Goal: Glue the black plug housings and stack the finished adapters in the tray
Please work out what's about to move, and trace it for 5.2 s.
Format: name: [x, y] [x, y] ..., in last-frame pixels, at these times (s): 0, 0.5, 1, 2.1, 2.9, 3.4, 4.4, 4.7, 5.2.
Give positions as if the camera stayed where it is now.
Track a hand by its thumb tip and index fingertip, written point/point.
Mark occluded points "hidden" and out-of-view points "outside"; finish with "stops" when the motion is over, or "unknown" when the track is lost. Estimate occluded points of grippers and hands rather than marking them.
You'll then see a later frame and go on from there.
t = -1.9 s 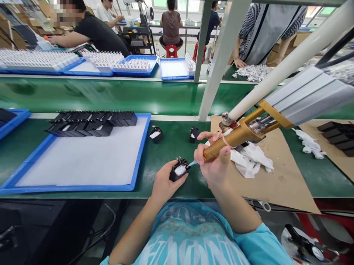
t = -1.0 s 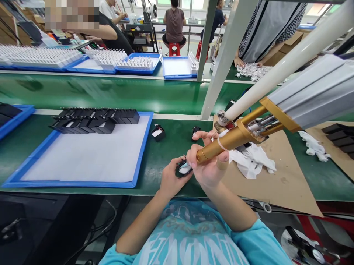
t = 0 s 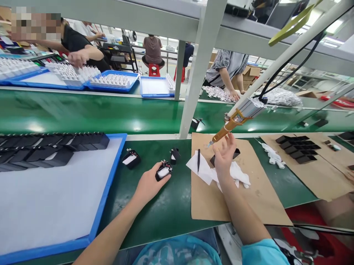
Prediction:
black plug adapter: [163, 172] [165, 171] [166, 170] [169, 173] [165, 177] [167, 178] [166, 176] stops
black tweezers: [199, 160] [199, 160] hidden [198, 162] [189, 165] [184, 174] [193, 153] [189, 153] [189, 152]
left hand: [168, 174]/[165, 164] [166, 173]/[164, 163] [167, 174]/[166, 163] [170, 177]/[169, 165] [171, 177]/[170, 164] [175, 182]/[173, 170] [170, 180]/[169, 171] [171, 175]/[170, 166] [169, 174]/[175, 164]
right hand: [216, 145]/[229, 133] [176, 142]/[171, 140] [168, 121]/[170, 117] [198, 158]/[202, 162] [186, 170]/[190, 166] [179, 179]/[183, 177] [193, 154]/[193, 149] [187, 154]/[186, 149] [186, 155]/[185, 150]

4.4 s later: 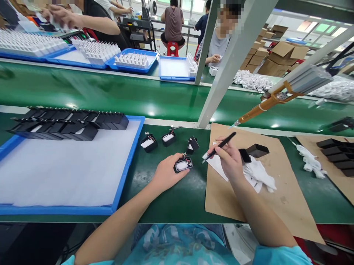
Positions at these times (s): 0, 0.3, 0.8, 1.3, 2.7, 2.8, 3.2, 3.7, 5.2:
black plug adapter: [183, 165] [180, 162] [182, 163] [182, 167] [184, 166] [184, 166] [184, 166] [175, 167] [98, 132]
black tweezers: [220, 146] [212, 145] [211, 144] [212, 144] [208, 146] [209, 147] [209, 146] [208, 147] [208, 152]
left hand: [187, 169]/[185, 160] [188, 165]/[187, 155] [186, 164]/[193, 154] [188, 168]/[191, 163] [188, 166]/[190, 160] [189, 169]/[189, 159] [189, 169]/[190, 158] [172, 153]/[183, 149] [152, 152]/[150, 145]
right hand: [216, 147]/[217, 141] [207, 145]/[206, 140] [206, 146]/[204, 141] [206, 146]/[204, 141] [203, 149]/[201, 144] [203, 149]/[200, 143] [204, 148]/[201, 142] [205, 150]/[203, 136] [253, 124]/[268, 111]

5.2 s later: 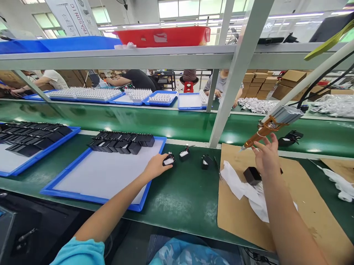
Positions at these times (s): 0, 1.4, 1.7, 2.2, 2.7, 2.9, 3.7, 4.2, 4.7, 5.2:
gold pneumatic glue dispenser: [267, 128] [244, 162] [242, 162] [240, 162] [261, 149] [266, 138] [268, 125] stops
black plug adapter: [168, 160] [190, 196] [191, 194] [193, 193] [184, 186] [186, 183] [194, 180] [196, 181] [195, 181] [195, 177]
black tweezers: [217, 167] [217, 167] [217, 167] [217, 167] [217, 167] [217, 167] [221, 160] [209, 186] [211, 184] [231, 178]
left hand: [171, 165]/[170, 159] [193, 198]/[191, 188] [194, 197]/[191, 186] [199, 196]/[195, 184] [186, 192]/[185, 178] [188, 188]/[188, 179] [196, 184]/[195, 177] [195, 187]/[197, 177] [197, 187]/[197, 178] [196, 175]/[198, 169]
right hand: [255, 143]/[268, 132] [231, 173]/[222, 161] [228, 174]/[218, 161] [225, 176]/[213, 163] [243, 162]/[245, 156] [238, 154]/[251, 146] [224, 164]/[224, 165] [204, 187]/[207, 186] [204, 186]/[208, 185] [228, 176]/[228, 163]

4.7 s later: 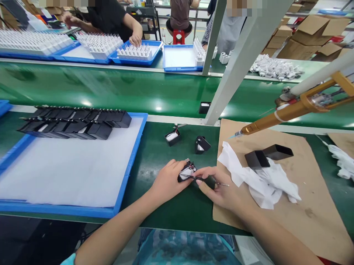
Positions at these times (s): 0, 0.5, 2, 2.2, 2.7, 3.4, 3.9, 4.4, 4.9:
black plug adapter: [186, 172] [186, 170] [196, 178] [199, 178] [197, 178] [198, 173] [197, 172] [197, 176] [186, 195]
black plug adapter: [205, 107] [205, 107] [205, 107] [205, 107] [172, 102] [156, 171] [158, 191] [152, 187] [152, 187]
black plug adapter: [282, 110] [282, 110] [282, 110] [282, 110] [173, 91] [148, 161] [152, 179] [151, 176] [151, 176]
black tweezers: [207, 180] [231, 165] [235, 173] stops
left hand: [189, 177]/[189, 166] [187, 167]/[190, 156] [173, 170]/[175, 149] [156, 113]/[159, 100] [164, 105]/[172, 91] [145, 171]/[154, 155] [163, 191]/[166, 166] [158, 193]/[139, 175] [158, 190]/[139, 172]
right hand: [199, 182]/[204, 183] [228, 163]/[229, 146] [192, 183]/[189, 170] [196, 184]/[190, 170] [195, 186]/[188, 170] [197, 176]/[191, 163] [194, 174]/[192, 162] [201, 181]/[191, 167] [199, 198]/[193, 184]

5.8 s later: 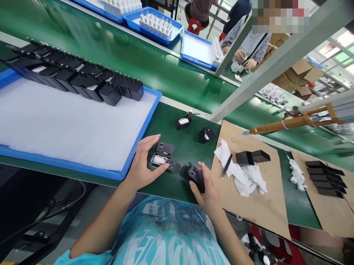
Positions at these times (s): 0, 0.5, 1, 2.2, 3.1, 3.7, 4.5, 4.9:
black plug adapter: [196, 177] [190, 169] [190, 178] [196, 188] [196, 170] [190, 175] [185, 176] [184, 180]
left hand: [167, 161]/[159, 139] [180, 183]/[176, 157] [196, 187]/[192, 162] [185, 183]/[199, 172] [183, 184]/[194, 179] [187, 181]/[191, 164] [185, 184]/[186, 164] [186, 178]/[188, 168]
right hand: [192, 182]/[200, 164] [197, 165]/[186, 166] [196, 171]/[182, 188] [205, 181]/[191, 188] [193, 175]/[198, 160] [191, 168]/[186, 166] [193, 166]/[196, 172] [212, 165]/[207, 168]

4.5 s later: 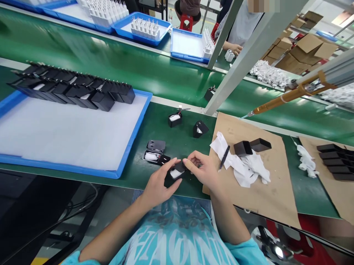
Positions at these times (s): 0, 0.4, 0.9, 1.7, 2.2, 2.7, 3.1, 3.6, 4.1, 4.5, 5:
black plug adapter: [177, 171] [177, 174] [178, 177] [178, 177] [178, 177] [177, 177] [180, 177] [183, 176] [179, 178] [178, 177] [179, 174]
black plug adapter: [210, 93] [210, 93] [210, 93] [210, 93] [210, 93] [210, 93] [210, 93] [134, 69] [158, 107] [183, 127] [186, 127]
black tweezers: [224, 157] [224, 157] [229, 158] [203, 193] [203, 188] [222, 172] [235, 159] stops
left hand: [179, 179]/[177, 159] [178, 172]/[181, 163] [179, 184]/[183, 168] [181, 181]/[183, 167] [183, 184]/[184, 169] [182, 184]/[183, 170] [181, 189]/[186, 168] [182, 186]/[191, 168] [178, 188]/[186, 170] [179, 187]/[184, 168] [184, 174]/[191, 165]
right hand: [184, 160]/[188, 166] [203, 158]/[200, 161] [225, 156]/[229, 146] [191, 191]/[192, 190] [192, 187]/[192, 185] [220, 170]/[219, 164] [217, 131]/[219, 125] [137, 75]/[139, 70] [159, 113]/[158, 106] [175, 116]/[176, 113] [304, 112]/[338, 104]

